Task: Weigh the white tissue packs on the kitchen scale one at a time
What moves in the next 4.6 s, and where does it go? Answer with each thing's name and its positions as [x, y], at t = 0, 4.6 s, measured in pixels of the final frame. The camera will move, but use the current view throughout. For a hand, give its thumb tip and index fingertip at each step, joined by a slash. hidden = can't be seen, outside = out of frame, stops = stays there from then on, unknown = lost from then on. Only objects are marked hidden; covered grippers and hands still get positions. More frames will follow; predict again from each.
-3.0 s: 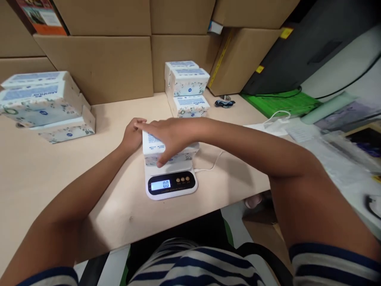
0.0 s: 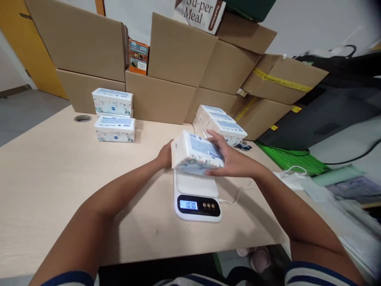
white Manhua tissue pack: [198, 154] [216, 166]
left hand: [183, 150]/[182, 145] [192, 139]/[184, 150]
right hand: [202, 174]/[200, 130] [235, 188]/[240, 160]

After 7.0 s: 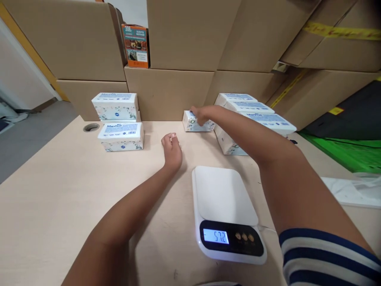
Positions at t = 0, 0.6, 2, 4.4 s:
white Manhua tissue pack: [121, 136] [121, 136] [121, 136] [224, 180]
left hand: [172, 136]/[176, 137] [176, 138]/[178, 137] [175, 138]/[178, 138] [183, 143]/[185, 138]
right hand: [193, 133]/[191, 112] [197, 129]/[193, 112] [198, 140]/[195, 118] [245, 202]/[230, 169]

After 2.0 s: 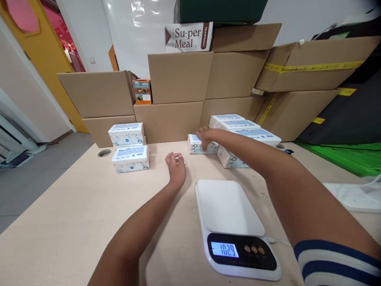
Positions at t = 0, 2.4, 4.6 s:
white Manhua tissue pack: [131, 158] [229, 193] [239, 184]
left hand: [179, 156]/[181, 156] [187, 160]/[188, 155] [190, 150]/[193, 154]
right hand: [201, 157]/[196, 137] [249, 212]/[230, 180] [298, 215]/[264, 171]

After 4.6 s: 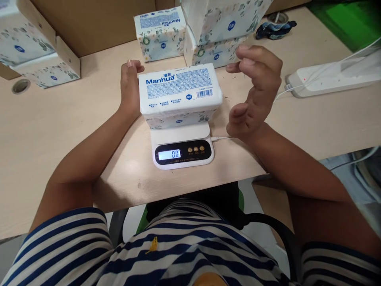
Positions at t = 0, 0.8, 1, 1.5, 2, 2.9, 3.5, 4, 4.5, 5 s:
white Manhua tissue pack: [180, 95] [173, 101] [171, 101] [150, 23] [152, 1] outside stops
white Manhua tissue pack: [21, 33] [21, 33] [21, 33] [21, 33] [21, 33] [21, 33] [21, 33] [9, 38] outside [6, 69]
left hand: [125, 58]/[139, 67] [127, 55]/[137, 70] [130, 63]/[137, 70] [127, 65]/[131, 70] [133, 63]/[134, 66] [124, 67]/[125, 69] [77, 32]/outside [12, 6]/[11, 21] [42, 40]/[6, 20] [54, 81]/[7, 49]
right hand: [227, 114]/[215, 67] [194, 120]/[188, 85] [184, 117]/[175, 79] [162, 59]/outside outside [186, 84]/[183, 77] [179, 93]/[178, 70] [179, 92]/[178, 75] [178, 97]/[175, 79] [178, 100]/[174, 82]

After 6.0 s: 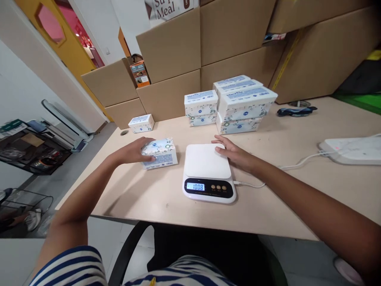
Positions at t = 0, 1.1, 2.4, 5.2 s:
white Manhua tissue pack: [160, 153] [207, 149] [219, 148] [188, 125]
left hand: [156, 159]/[155, 141] [181, 133]/[200, 131] [176, 134]/[185, 128] unknown
right hand: [212, 146]/[211, 135] [209, 161]/[223, 137] [253, 135]/[227, 140] [192, 137]/[177, 115]

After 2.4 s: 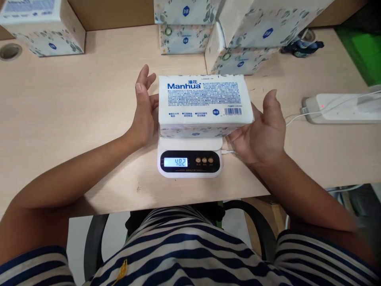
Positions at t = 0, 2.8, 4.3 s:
white Manhua tissue pack: [204, 106] [155, 56] [191, 51]
right hand: [269, 87]/[217, 92] [162, 82]/[126, 18] [161, 78]/[145, 56]

